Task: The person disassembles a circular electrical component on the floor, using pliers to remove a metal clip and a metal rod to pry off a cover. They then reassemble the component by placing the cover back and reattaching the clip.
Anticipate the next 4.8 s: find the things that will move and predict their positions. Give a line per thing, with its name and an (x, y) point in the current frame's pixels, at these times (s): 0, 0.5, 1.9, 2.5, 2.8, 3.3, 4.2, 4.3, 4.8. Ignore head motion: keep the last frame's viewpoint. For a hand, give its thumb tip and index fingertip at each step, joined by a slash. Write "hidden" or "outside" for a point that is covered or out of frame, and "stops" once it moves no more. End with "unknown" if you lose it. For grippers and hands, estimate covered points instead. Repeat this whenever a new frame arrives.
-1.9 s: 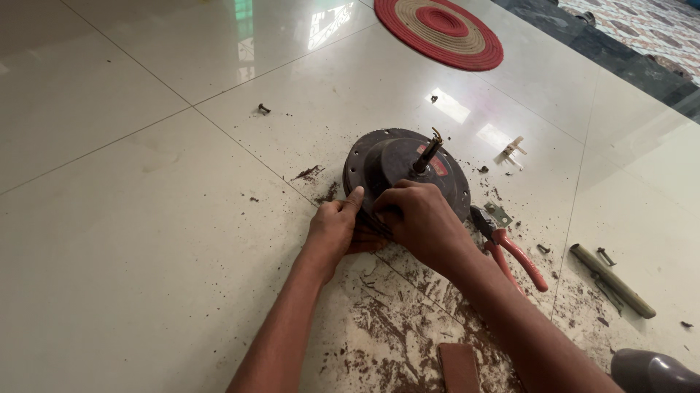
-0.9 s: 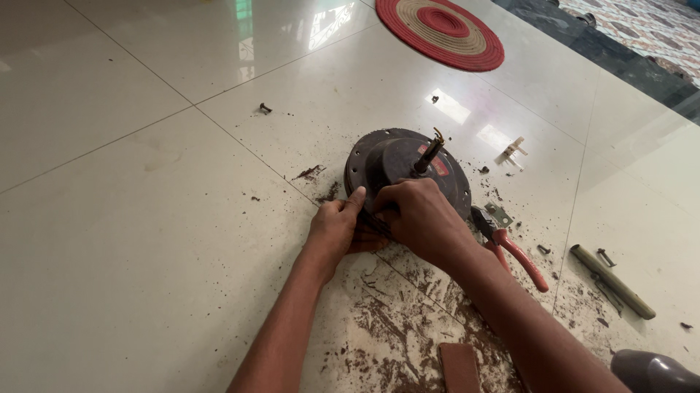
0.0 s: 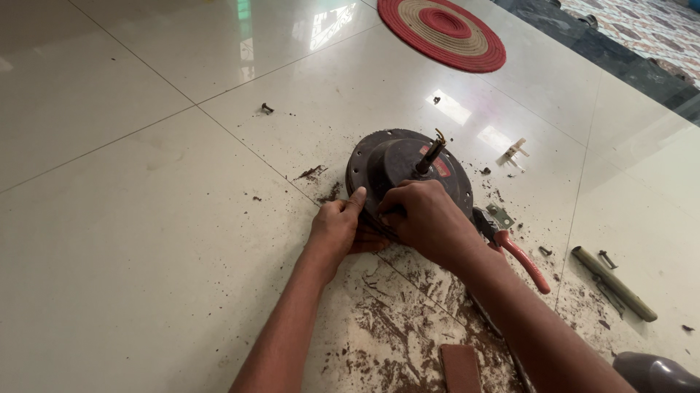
left hand: (361, 188)/(372, 217) (361, 189)/(373, 217) (361, 187)/(369, 217) (362, 190)/(371, 219) (367, 199)/(370, 217) (371, 201)/(366, 214) (350, 201)/(373, 216) (350, 200)/(373, 215) (359, 198)/(371, 216)
right hand: (389, 214)/(381, 213) (383, 212)/(388, 215) (386, 197)/(402, 212) (383, 210)/(385, 212) (386, 212)/(388, 215) (386, 212)/(383, 206) (384, 210)/(396, 219) (384, 213)/(396, 219) (382, 209)/(391, 216)

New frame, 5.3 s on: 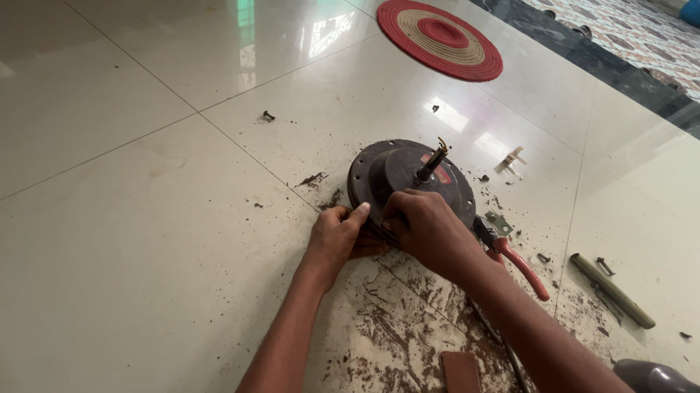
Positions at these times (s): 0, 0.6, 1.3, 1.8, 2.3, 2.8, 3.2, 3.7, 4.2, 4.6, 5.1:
round dark metal motor cover: (404, 175) (402, 172) (401, 174) (402, 174) (401, 175) (402, 176) (402, 177) (402, 177) (385, 166) (399, 190) (403, 184)
left hand: (365, 206)/(372, 220) (364, 204)/(370, 219) (365, 205)/(369, 222) (365, 205)/(369, 220) (363, 207)/(368, 220) (353, 211)/(370, 220) (354, 209)/(372, 216) (355, 208)/(370, 220) (356, 206)/(370, 218) (363, 209)/(363, 222) (351, 203)/(374, 219)
right hand: (387, 221)/(389, 220) (385, 218)/(388, 213) (386, 220)/(392, 216) (384, 219)/(380, 215) (381, 215)/(393, 220) (382, 227)/(397, 228) (381, 230)/(388, 222) (386, 239)/(395, 222) (385, 213)/(391, 210) (429, 190)/(425, 197) (390, 240)/(390, 226)

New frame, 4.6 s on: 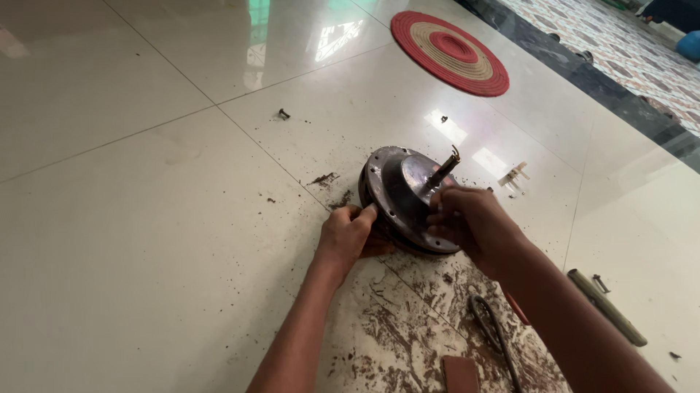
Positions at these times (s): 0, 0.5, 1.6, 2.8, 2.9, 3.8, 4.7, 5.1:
round dark metal motor cover: (410, 194) (415, 188) (414, 189) (415, 190) (415, 189) (413, 184) stops
left hand: (374, 210)/(371, 224) (362, 204)/(383, 221) (359, 201)/(380, 221) (371, 200)/(372, 231) (377, 206)/(375, 231) (375, 205)/(380, 225) (360, 208)/(381, 222) (360, 210)/(382, 223)
right hand: (440, 196)/(435, 202) (400, 242)/(400, 229) (393, 240)/(394, 230) (394, 236)/(392, 231) (420, 224)/(412, 225) (402, 222)/(399, 213) (399, 225)/(393, 220) (394, 222)/(393, 221)

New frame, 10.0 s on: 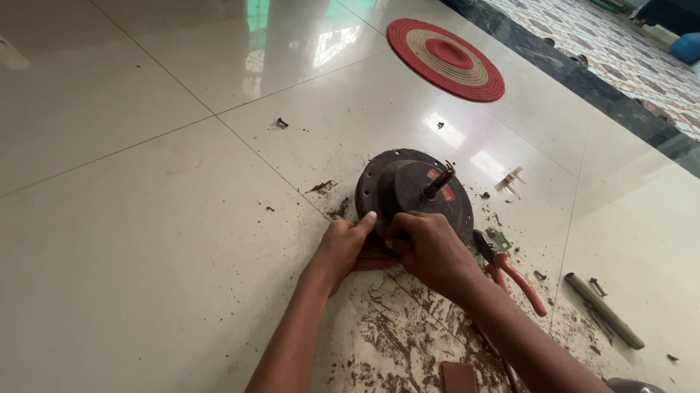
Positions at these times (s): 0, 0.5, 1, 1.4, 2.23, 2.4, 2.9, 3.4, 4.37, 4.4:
left hand: (370, 216)/(382, 240) (362, 218)/(383, 238) (363, 210)/(378, 241) (373, 212)/(379, 237) (370, 209)/(379, 234) (368, 209)/(374, 235) (359, 217)/(380, 234) stops
right hand: (392, 241)/(393, 238) (394, 237)/(393, 237) (403, 241)/(397, 234) (397, 238)/(408, 248) (392, 229)/(396, 231) (390, 232)/(399, 237) (382, 229)/(395, 237) (384, 228)/(392, 235) (390, 230)/(389, 230) (390, 230)/(388, 228)

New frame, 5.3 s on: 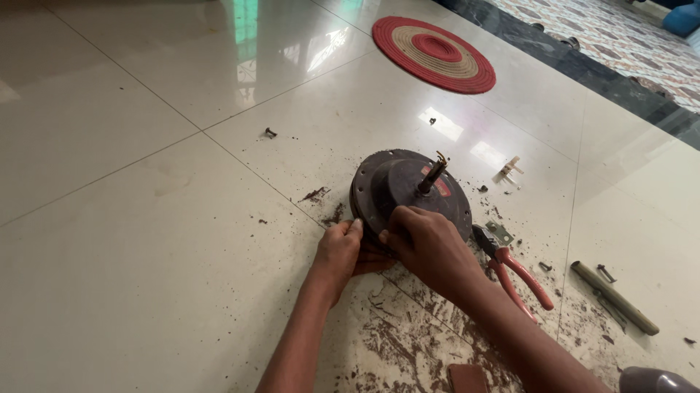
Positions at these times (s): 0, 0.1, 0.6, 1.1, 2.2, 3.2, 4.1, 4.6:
round dark metal motor cover: (407, 191) (406, 191) (407, 192) (411, 202) (453, 155) (279, 216) (271, 201) (254, 219)
fan motor body with coils and shaft: (425, 187) (425, 186) (426, 185) (426, 185) (419, 231) (412, 215) (402, 222) (392, 227)
left hand: (354, 222)/(377, 234) (354, 221)/(377, 234) (357, 222)/(377, 232) (355, 219)/(355, 247) (398, 133)/(373, 129) (212, 205)/(234, 195) (265, 203)/(225, 182) (346, 245)/(341, 262)
right hand: (385, 236)/(399, 237) (381, 238)/(384, 229) (379, 231)/(393, 235) (411, 301)/(422, 270) (548, 128)/(514, 134) (464, 247)/(451, 253) (407, 205)/(411, 211) (417, 191)/(403, 194)

